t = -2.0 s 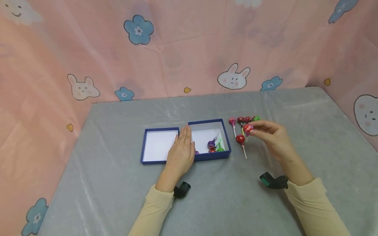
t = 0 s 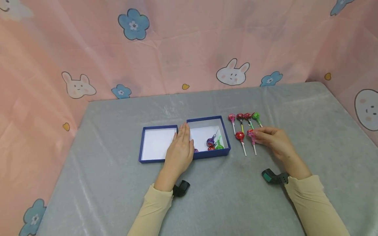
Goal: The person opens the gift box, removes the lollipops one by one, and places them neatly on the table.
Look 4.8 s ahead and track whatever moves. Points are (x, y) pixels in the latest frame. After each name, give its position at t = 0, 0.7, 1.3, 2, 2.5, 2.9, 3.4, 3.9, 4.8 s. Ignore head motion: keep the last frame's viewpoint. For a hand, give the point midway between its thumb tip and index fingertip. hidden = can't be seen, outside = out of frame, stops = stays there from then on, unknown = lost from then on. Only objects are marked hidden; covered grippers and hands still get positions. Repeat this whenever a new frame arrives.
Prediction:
right hand: (258, 132) (257, 133) (255, 134) (255, 135) (255, 135) (254, 135) (255, 135) (257, 133) (249, 128)

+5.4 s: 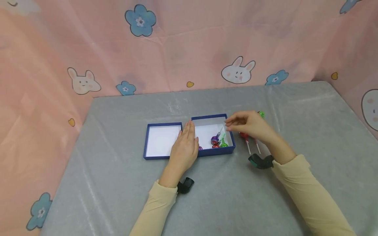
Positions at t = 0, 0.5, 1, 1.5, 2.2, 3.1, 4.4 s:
purple lollipop with yellow stick: (200, 148) (200, 148) (200, 148) (201, 147) hidden (208, 138) (247, 125)
right hand: (230, 126) (215, 135) (207, 146) (207, 147) (207, 148) (213, 137) (254, 123)

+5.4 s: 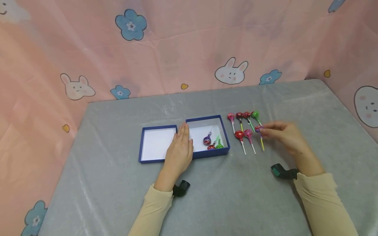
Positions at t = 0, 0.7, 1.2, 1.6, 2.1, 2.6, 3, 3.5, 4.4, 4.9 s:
right hand: (265, 130) (263, 134) (263, 132) (263, 133) (264, 133) (265, 130) (264, 130) (261, 127) (220, 129) (213, 132)

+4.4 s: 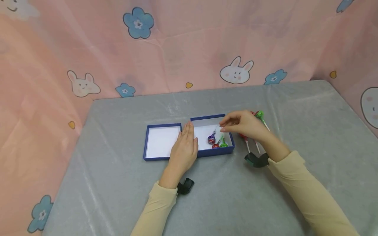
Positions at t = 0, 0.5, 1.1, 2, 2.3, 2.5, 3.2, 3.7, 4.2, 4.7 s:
dark purple lollipop with white stick: (212, 139) (212, 139) (212, 139) (211, 139) (210, 139) (211, 140) (208, 138) (211, 135) (221, 134) (222, 138)
right hand: (225, 128) (217, 131) (215, 136) (216, 141) (216, 140) (215, 141) (212, 139) (216, 136) (226, 134) (227, 139)

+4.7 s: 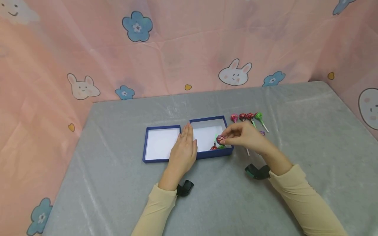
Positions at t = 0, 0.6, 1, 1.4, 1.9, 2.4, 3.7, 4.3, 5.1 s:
dark purple lollipop with white stick: (220, 140) (217, 136) (235, 128) (252, 128) (273, 132) (276, 137) (272, 136) stops
right hand: (226, 141) (224, 136) (241, 128) (260, 127) (279, 132) (278, 134) (276, 135) (277, 136) (279, 135)

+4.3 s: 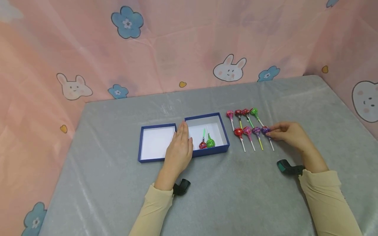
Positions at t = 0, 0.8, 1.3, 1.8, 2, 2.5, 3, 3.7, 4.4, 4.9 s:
right hand: (273, 132) (275, 131) (277, 129) (259, 126) (251, 125) (229, 126) (211, 131) (206, 139) (208, 145) (209, 145)

